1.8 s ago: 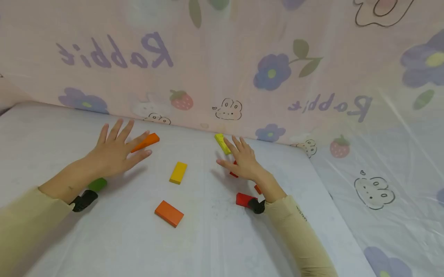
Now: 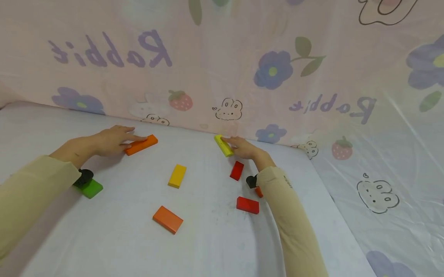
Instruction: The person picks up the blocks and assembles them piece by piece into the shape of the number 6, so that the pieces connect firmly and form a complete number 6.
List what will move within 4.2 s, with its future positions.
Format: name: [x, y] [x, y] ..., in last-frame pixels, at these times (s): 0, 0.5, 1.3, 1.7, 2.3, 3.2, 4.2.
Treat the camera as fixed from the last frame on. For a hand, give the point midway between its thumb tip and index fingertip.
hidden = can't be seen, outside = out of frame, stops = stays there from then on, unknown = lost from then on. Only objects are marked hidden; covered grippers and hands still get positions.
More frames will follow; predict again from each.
long orange block: [142, 145] [142, 151] [144, 160] [145, 161] [147, 162] [152, 164] [158, 165]
long lemon-yellow block: [223, 145] [223, 147] [218, 149] [210, 149] [204, 150] [191, 148] [179, 146]
left hand: [137, 143] [138, 151] [145, 159] [146, 162] [146, 164] [153, 165] [159, 166]
right hand: [228, 144] [226, 147] [221, 149] [214, 150] [207, 149] [194, 148] [182, 148]

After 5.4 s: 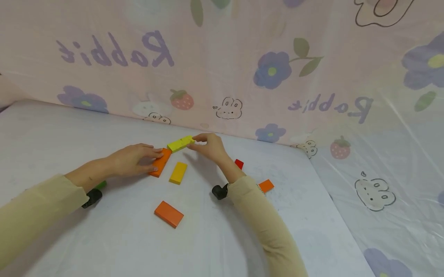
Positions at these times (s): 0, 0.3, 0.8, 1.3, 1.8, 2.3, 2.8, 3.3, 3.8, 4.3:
right hand: [191, 143] [191, 149] [185, 164] [181, 169] [180, 171] [178, 174] [178, 173] [178, 172] [193, 169] [209, 167]

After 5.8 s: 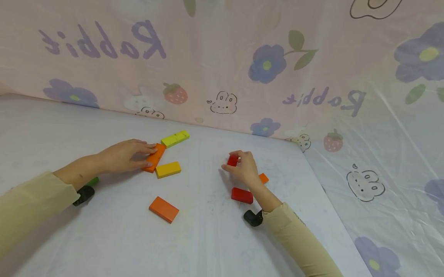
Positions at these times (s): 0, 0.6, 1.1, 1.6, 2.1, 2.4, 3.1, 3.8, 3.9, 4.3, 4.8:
dark red block: [232, 161] [232, 161] [232, 161] [230, 162] [229, 162] [227, 162] [220, 162] [213, 163] [212, 163] [207, 166] [200, 169]
right hand: [228, 161] [233, 160] [232, 162] [230, 162] [231, 162] [230, 162] [222, 162] [214, 164] [212, 164] [206, 166] [200, 169]

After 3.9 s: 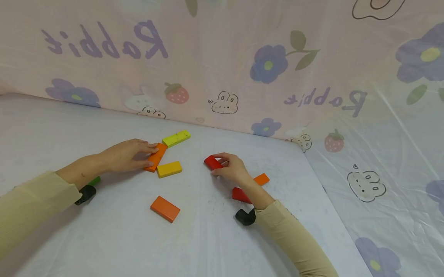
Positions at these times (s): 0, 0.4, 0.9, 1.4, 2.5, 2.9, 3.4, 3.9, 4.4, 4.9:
dark red block: [213, 163] [208, 166] [201, 168] [196, 170] stops
right hand: [213, 164] [207, 166] [201, 169] [195, 171] [192, 170] [200, 170] [213, 171] [220, 176] [229, 183] [235, 188]

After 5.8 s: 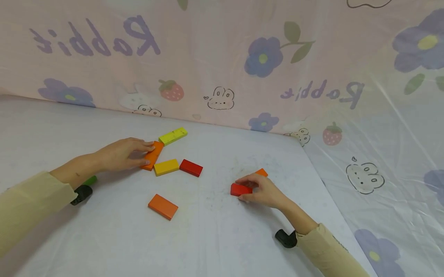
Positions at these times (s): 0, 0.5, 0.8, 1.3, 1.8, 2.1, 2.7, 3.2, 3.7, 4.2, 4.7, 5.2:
bright red block: [241, 191] [238, 189] [231, 187] [220, 185] [211, 187] [208, 188] [206, 189] [205, 190] [201, 189] stops
right hand: [240, 191] [236, 192] [229, 190] [218, 187] [209, 188] [206, 188] [207, 186] stops

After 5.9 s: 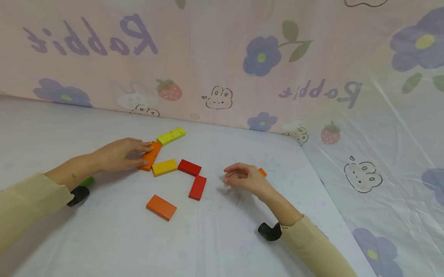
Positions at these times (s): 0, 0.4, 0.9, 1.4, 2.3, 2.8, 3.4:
small orange block: [262, 172] [262, 172] [262, 172] [262, 172] [258, 176] [257, 176] [254, 177]
right hand: [226, 177] [238, 175] [245, 179] [248, 183] [257, 178] stops

